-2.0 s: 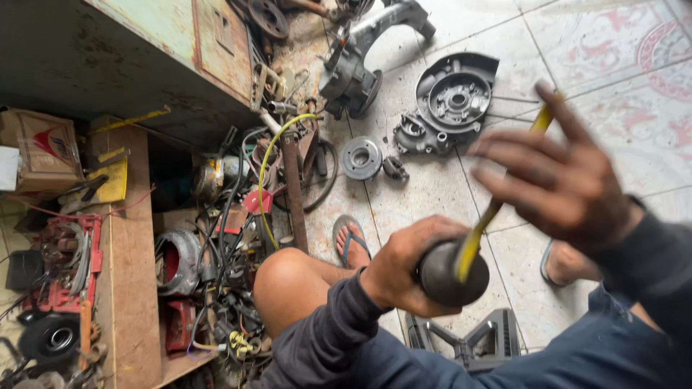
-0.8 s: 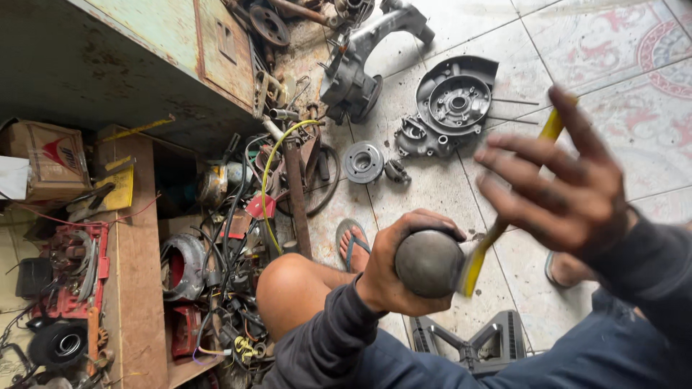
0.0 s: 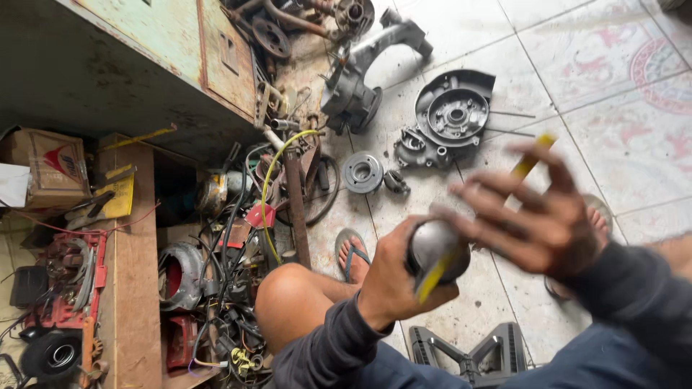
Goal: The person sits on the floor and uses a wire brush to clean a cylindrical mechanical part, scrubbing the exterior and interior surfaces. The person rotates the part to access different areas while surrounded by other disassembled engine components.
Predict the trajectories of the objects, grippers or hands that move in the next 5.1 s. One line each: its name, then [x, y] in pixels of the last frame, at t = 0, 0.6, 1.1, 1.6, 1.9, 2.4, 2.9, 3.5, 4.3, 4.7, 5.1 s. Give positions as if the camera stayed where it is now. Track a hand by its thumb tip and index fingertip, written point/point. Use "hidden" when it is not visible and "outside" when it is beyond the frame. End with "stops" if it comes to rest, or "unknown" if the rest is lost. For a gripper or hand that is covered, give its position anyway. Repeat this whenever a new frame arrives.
dark metal piston: [438, 250] [440, 253] [441, 253] [440, 253] [430, 252] [414, 253] [426, 262] [451, 258] [437, 250] [434, 256] [425, 250]
yellow-handled wire brush: [481, 216] [465, 224] [476, 211] [472, 227] [472, 204] [468, 227] [479, 221] [504, 171] [494, 171] [466, 221] [476, 221]
right hand: [460, 183]/[451, 185] [437, 220]/[422, 211] [457, 197]/[443, 191] [466, 229]/[440, 209] [461, 187]/[443, 185] [455, 220]/[434, 206] [466, 212]/[443, 196] [502, 153]/[470, 153] [493, 153]/[461, 153] [443, 215]/[434, 204] [467, 202]/[446, 189]

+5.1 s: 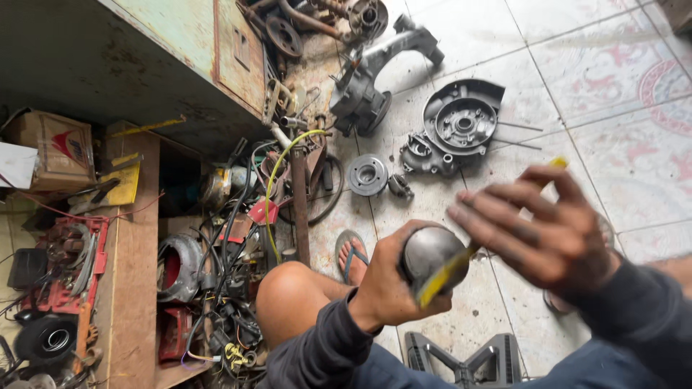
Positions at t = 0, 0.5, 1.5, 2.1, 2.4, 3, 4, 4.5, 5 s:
dark metal piston: [434, 257] [421, 257] [409, 250] [436, 254] [444, 256] [443, 260] [441, 256] [429, 247] [427, 250]
yellow-handled wire brush: [489, 231] [484, 231] [486, 229] [504, 204] [510, 186] [501, 202] [513, 189] [517, 197] [511, 222]
left hand: [449, 290]/[445, 232] [443, 292]/[441, 240] [434, 287]/[436, 242] [448, 292]/[452, 229] [453, 290]/[451, 228] [450, 286]/[446, 234] [451, 288]/[444, 227] [445, 281]/[437, 224] [452, 283]/[435, 221]
right hand: [480, 212]/[460, 199] [473, 227]/[456, 209] [476, 223]/[457, 206] [495, 185]/[472, 184] [493, 169]/[480, 167] [481, 188]/[466, 181] [509, 172]/[476, 166] [506, 182]/[481, 173] [507, 209]/[476, 197]

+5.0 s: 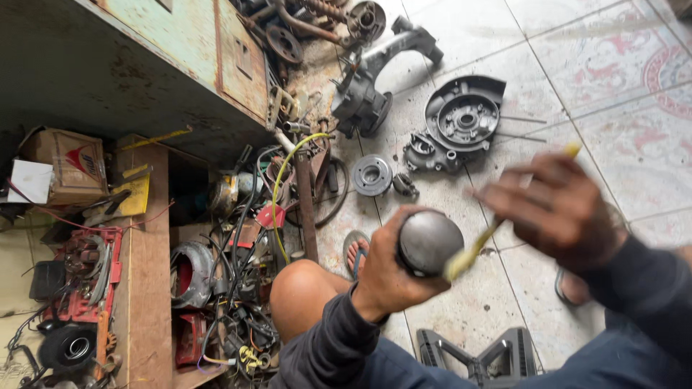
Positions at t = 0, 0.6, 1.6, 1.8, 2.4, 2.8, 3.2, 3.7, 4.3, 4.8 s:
dark metal piston: [428, 243] [431, 251] [419, 226] [422, 224] [387, 171] [422, 185] [407, 188] [413, 180] [416, 190] [418, 176]
yellow-handled wire brush: [508, 212] [502, 205] [510, 185] [492, 220] [547, 135] [518, 166] [513, 188] [533, 139] [544, 139] [548, 120]
left hand: [454, 275]/[434, 214] [445, 277]/[434, 218] [434, 250]/[421, 200] [448, 247]/[419, 196] [421, 187]/[386, 155] [436, 202]/[405, 161] [426, 197]/[387, 165] [420, 187]/[396, 161] [428, 196]/[401, 166] [430, 183]/[405, 154]
right hand: [504, 199]/[473, 189] [499, 189]/[461, 183] [504, 171]/[470, 162] [480, 214]/[451, 198] [560, 150]/[543, 158] [495, 178]/[485, 172] [488, 188]/[480, 195] [506, 144]/[513, 141] [531, 147]/[523, 146] [515, 126]/[524, 126]

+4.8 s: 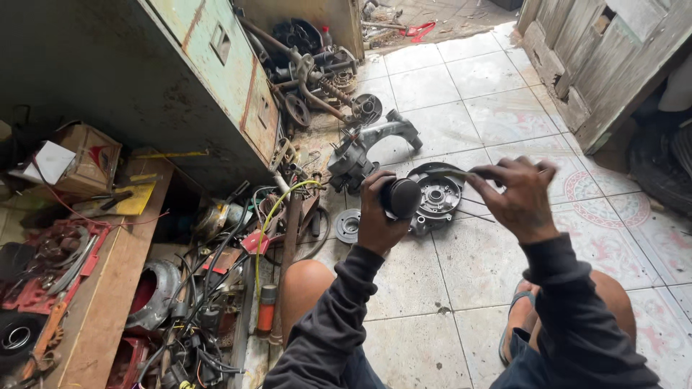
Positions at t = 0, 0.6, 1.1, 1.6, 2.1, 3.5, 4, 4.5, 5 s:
dark metal piston: [400, 198] [404, 202] [391, 200] [393, 196] [396, 195] [386, 195] [387, 198] [404, 206] [404, 205]
yellow-handled wire brush: [484, 174] [451, 196] [446, 196] [457, 186] [480, 173] [445, 193] [467, 176] [452, 188] [447, 193]
left hand: [407, 207]/[394, 178] [411, 210]/[402, 182] [401, 213]/[384, 179] [404, 213]/[386, 176] [410, 211]/[387, 176] [408, 210]/[385, 182] [406, 211]/[382, 184] [415, 220]/[399, 186] [411, 222]/[400, 185]
right hand: [465, 174]/[471, 177] [438, 198]/[437, 197] [435, 198]/[433, 197] [445, 192]/[444, 192] [467, 174]/[470, 174] [437, 198]/[434, 196] [453, 179]/[453, 177] [444, 189]/[447, 193] [441, 192]/[438, 201]

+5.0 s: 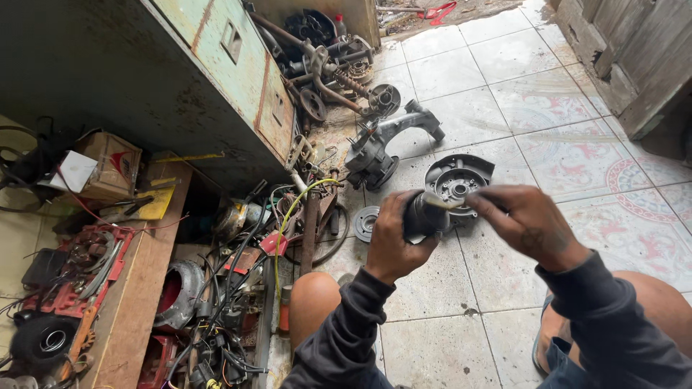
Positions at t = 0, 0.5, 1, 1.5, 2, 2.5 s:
dark metal piston: [426, 215] [427, 218] [427, 218] [438, 223] [431, 229] [445, 243]
yellow-handled wire brush: [476, 202] [471, 214] [466, 212] [481, 197] [474, 208] [498, 199]
left hand: [434, 234]/[421, 193] [435, 235]/[424, 197] [435, 236]/[425, 196] [446, 245]/[437, 202] [438, 253]/[434, 209] [448, 269]/[455, 220]
right hand: [468, 201]/[464, 210] [462, 218]/[462, 217] [462, 212]/[463, 218] [476, 199]/[477, 207] [466, 217]/[464, 219] [496, 188]/[512, 206]

